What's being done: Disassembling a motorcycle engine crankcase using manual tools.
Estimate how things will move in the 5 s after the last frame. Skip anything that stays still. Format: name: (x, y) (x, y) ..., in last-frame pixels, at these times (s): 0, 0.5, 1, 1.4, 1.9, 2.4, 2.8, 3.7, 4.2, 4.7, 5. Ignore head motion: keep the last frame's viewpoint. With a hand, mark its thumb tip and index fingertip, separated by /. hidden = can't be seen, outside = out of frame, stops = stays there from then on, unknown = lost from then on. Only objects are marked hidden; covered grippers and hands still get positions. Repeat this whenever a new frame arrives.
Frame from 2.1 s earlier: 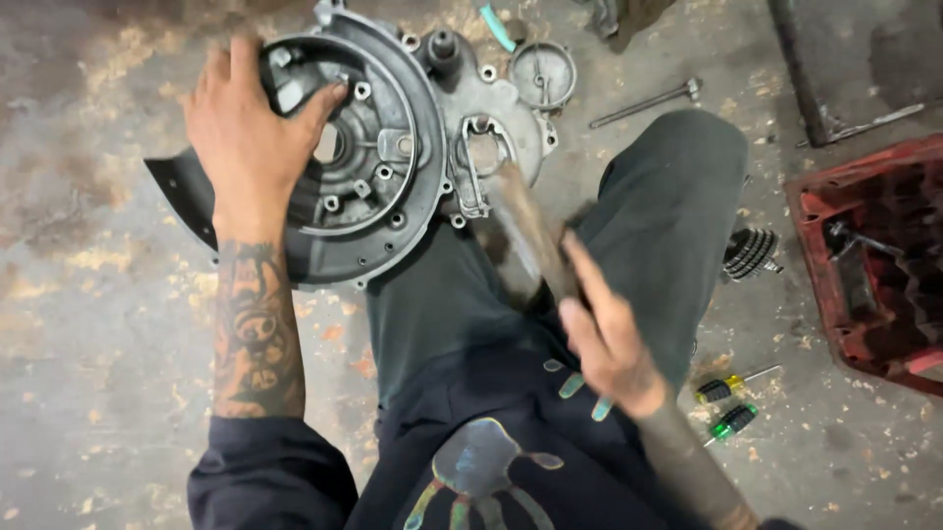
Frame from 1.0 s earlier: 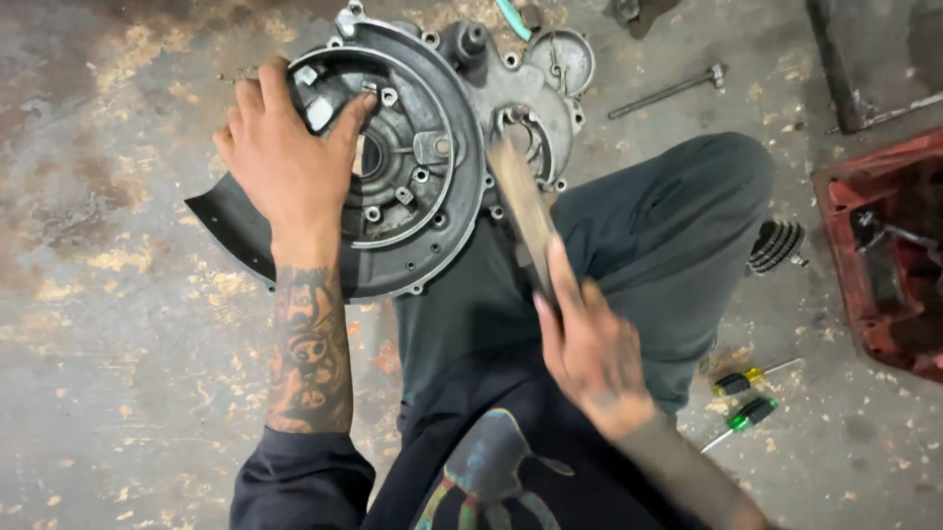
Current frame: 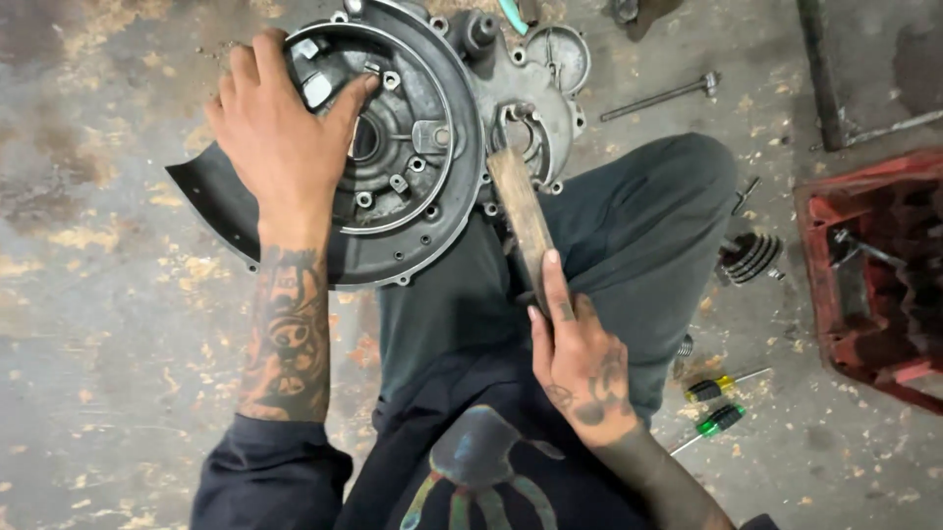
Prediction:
wooden-handled wire brush: (528, 228) (509, 150) (521, 223) (527, 228) (507, 144) (526, 232) (526, 209) (519, 163) (539, 230) (525, 161) (524, 146)
left hand: (381, 74)/(281, 45) (381, 80)/(290, 50) (384, 77)/(289, 41) (385, 73)/(290, 39) (380, 81)/(287, 49) (378, 80)/(287, 46) (382, 78)/(284, 47) (379, 81)/(292, 45) (385, 81)/(286, 37) (380, 78)/(282, 26) (377, 83)/(286, 34)
right hand: (535, 298)/(552, 240) (520, 254)/(545, 198) (522, 296)/(546, 239) (530, 302)/(551, 243) (517, 255)/(535, 194) (530, 305)/(549, 247) (526, 289)/(549, 227) (523, 259)/(547, 206) (539, 302)/(561, 245) (527, 260)/(550, 199) (527, 252)/(554, 195)

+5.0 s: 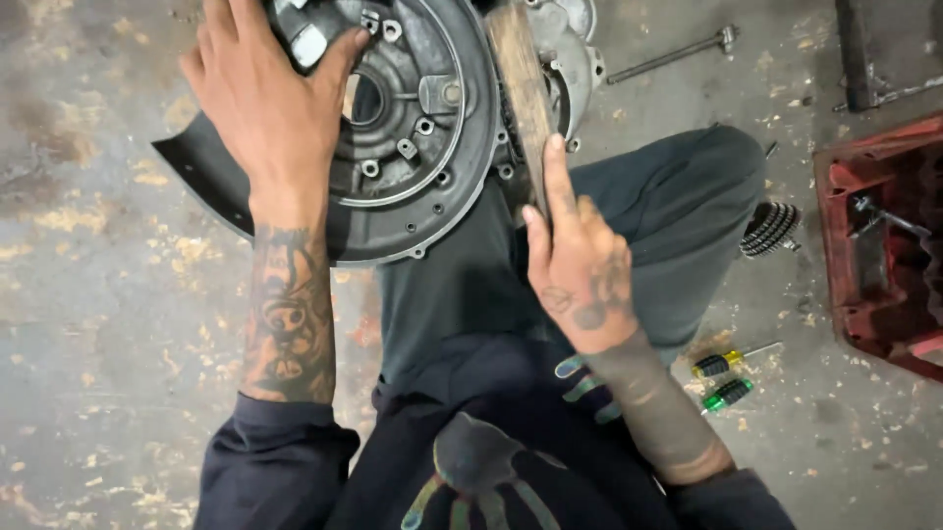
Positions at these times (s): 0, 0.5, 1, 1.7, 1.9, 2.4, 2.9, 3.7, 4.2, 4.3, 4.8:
grey metal crankcase half: (408, 103) (392, 107) (383, 112) (391, 116) (393, 122) (390, 115) (398, 103) (410, 101) (403, 94) (398, 100) (406, 105)
wooden-handled wire brush: (528, 106) (751, 149) (593, 214) (559, 92) (585, 173) (584, 198) (584, 139) (583, 135) (576, 196) (576, 222) (583, 140)
left hand: (365, 37)/outside (339, 41)/outside (379, 57)/outside (377, 60)/outside (371, 62)/outside (365, 50)/outside (383, 39)/outside (375, 30)/(269, 1) (361, 31)/outside (356, 34)/outside (365, 34)/outside
right hand: (531, 223)/(560, 160) (736, 242)/(731, 177) (598, 298)/(610, 228) (571, 198)/(585, 129) (584, 246)/(597, 182) (581, 260)/(599, 198) (574, 232)/(599, 168) (546, 203)/(597, 137) (543, 250)/(594, 186) (545, 281)/(595, 218) (550, 214)/(596, 153)

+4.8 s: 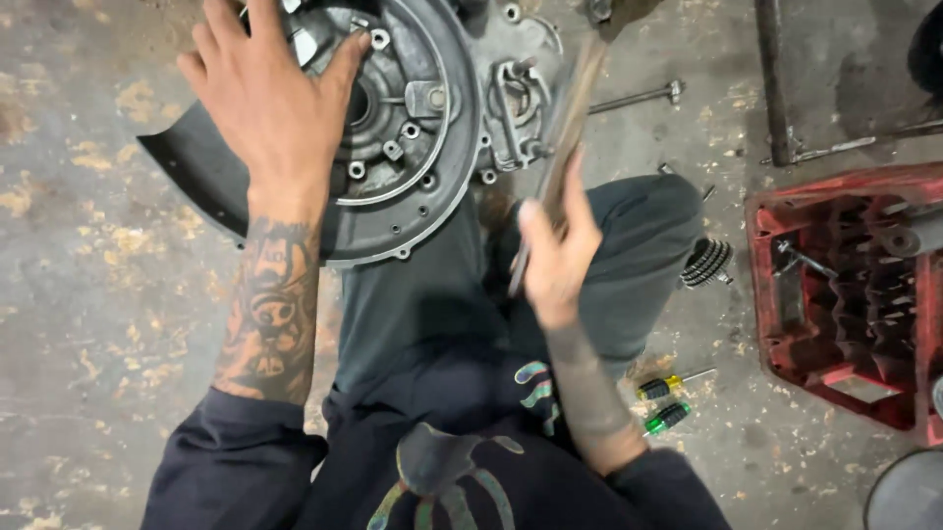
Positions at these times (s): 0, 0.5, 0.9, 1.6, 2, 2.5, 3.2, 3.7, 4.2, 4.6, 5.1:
grey metal crankcase half: (396, 106) (395, 104) (395, 103) (398, 103) (391, 102) (393, 106) (391, 122) (379, 127) (381, 135) (388, 122) (394, 123)
wooden-handled wire brush: (558, 159) (543, 210) (524, 247) (552, 239) (539, 227) (635, 253) (580, 133) (579, 130) (579, 144) (647, 211) (586, 195)
left hand: (364, 35)/outside (366, 36)/outside (365, 34)/outside (371, 38)/outside (371, 32)/outside (386, 46)/outside (396, 64)/outside (398, 65)/outside (414, 83)/outside (402, 64)/outside (401, 60)/outside
right hand: (524, 225)/(569, 173) (513, 257)/(563, 203) (497, 285)/(545, 232) (568, 299)/(571, 249) (558, 275)/(553, 220) (638, 312)/(647, 269) (634, 164)/(602, 115) (618, 159)/(586, 115) (604, 172)/(568, 134) (660, 244)/(655, 188) (606, 228)/(604, 181)

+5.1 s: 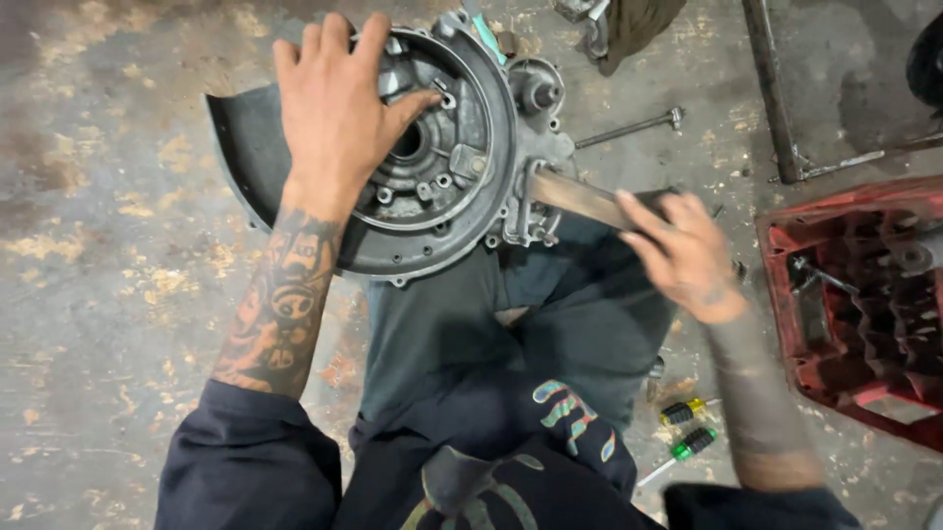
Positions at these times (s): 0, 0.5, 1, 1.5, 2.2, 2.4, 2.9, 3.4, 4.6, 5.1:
grey metal crankcase half: (424, 150) (428, 152) (432, 148) (430, 148) (428, 148) (432, 144) (429, 149) (432, 151) (440, 155) (430, 174)
wooden-handled wire brush: (604, 208) (566, 191) (576, 216) (555, 162) (549, 211) (544, 226) (536, 320) (513, 183) (837, 358) (782, 356)
left hand: (430, 95)/(377, 27) (430, 94)/(380, 24) (437, 96)/(381, 26) (440, 94)/(386, 23) (438, 95)/(382, 11) (438, 88)/(373, 25) (434, 96)/(368, 31) (429, 89)/(361, 39) (451, 107)/(405, 28) (461, 216)/(487, 148)
right hand: (625, 237)/(620, 193) (605, 219)/(596, 176) (598, 280)/(619, 224) (567, 249)/(588, 198) (554, 283)/(578, 236) (551, 294)/(579, 247) (559, 394)/(575, 340) (515, 266)/(549, 220) (802, 420)/(843, 376) (763, 401)/(800, 379)

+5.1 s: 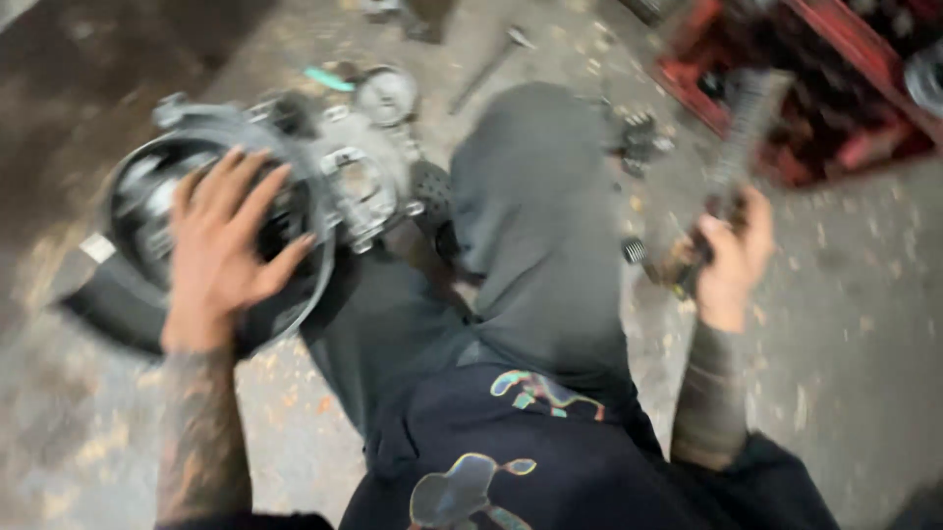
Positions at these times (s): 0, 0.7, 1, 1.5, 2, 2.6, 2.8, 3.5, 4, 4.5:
grey metal crankcase half: (250, 221) (228, 231) (238, 230) (256, 219) (268, 215) (245, 234) (238, 238) (263, 225) (273, 212) (266, 208)
wooden-handled wire brush: (732, 169) (575, 205) (567, 166) (563, 169) (563, 169) hidden hidden hidden hidden hidden
orange and black screwdriver: hidden (650, 213) (650, 213) (653, 221) (643, 109) (232, 113) (216, 113) (319, 49) (302, 90) (318, 101)
left hand: (310, 237)/(287, 166) (320, 228)/(298, 186) (317, 228)/(286, 191) (317, 217)/(291, 176) (335, 210)/(316, 168) (322, 216)/(310, 204) (299, 219)/(301, 201) (364, 220)/(316, 141) (371, 210)/(327, 130) (304, 57)/(318, 63)
right hand: (709, 227)/(733, 185) (575, 206)/(587, 192) (567, 178)/(586, 149) (648, 220)/(655, 227) (651, 112)/(645, 101) (305, 75)/(313, 68) (288, 103)/(290, 88) (362, 85)/(377, 95) (350, 80)/(358, 92) (353, 69)/(351, 84)

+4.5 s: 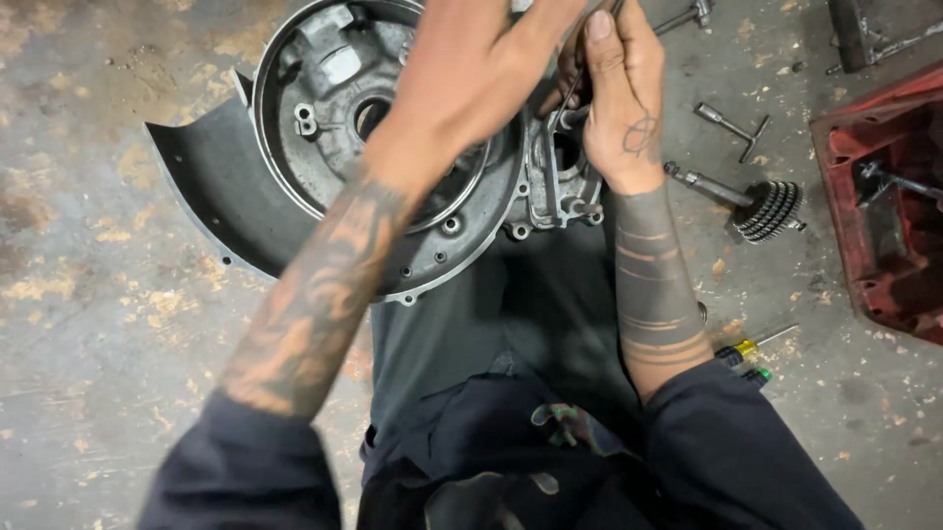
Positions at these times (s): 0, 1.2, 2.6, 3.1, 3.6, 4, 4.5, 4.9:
orange and black screwdriver: (586, 59) (547, 92) (549, 80) (550, 84) (560, 98) (648, 18) (675, 12) (798, 48)
left hand: outside (580, 19)/(573, 35) (565, 18)/(566, 72) (567, 16)/(566, 66) (579, 8)/(577, 56) (530, 120)/(553, 43) (514, 217)/(545, 135) (527, 213)/(537, 124)
right hand: (601, 19)/(575, 30) (577, 41)/(560, 34) (565, 38)/(543, 33) (570, 32)/(545, 25) (605, 20)/(572, 22) (650, 8)/(616, 37) (648, 10)/(616, 36) (748, 69)/(710, 89)

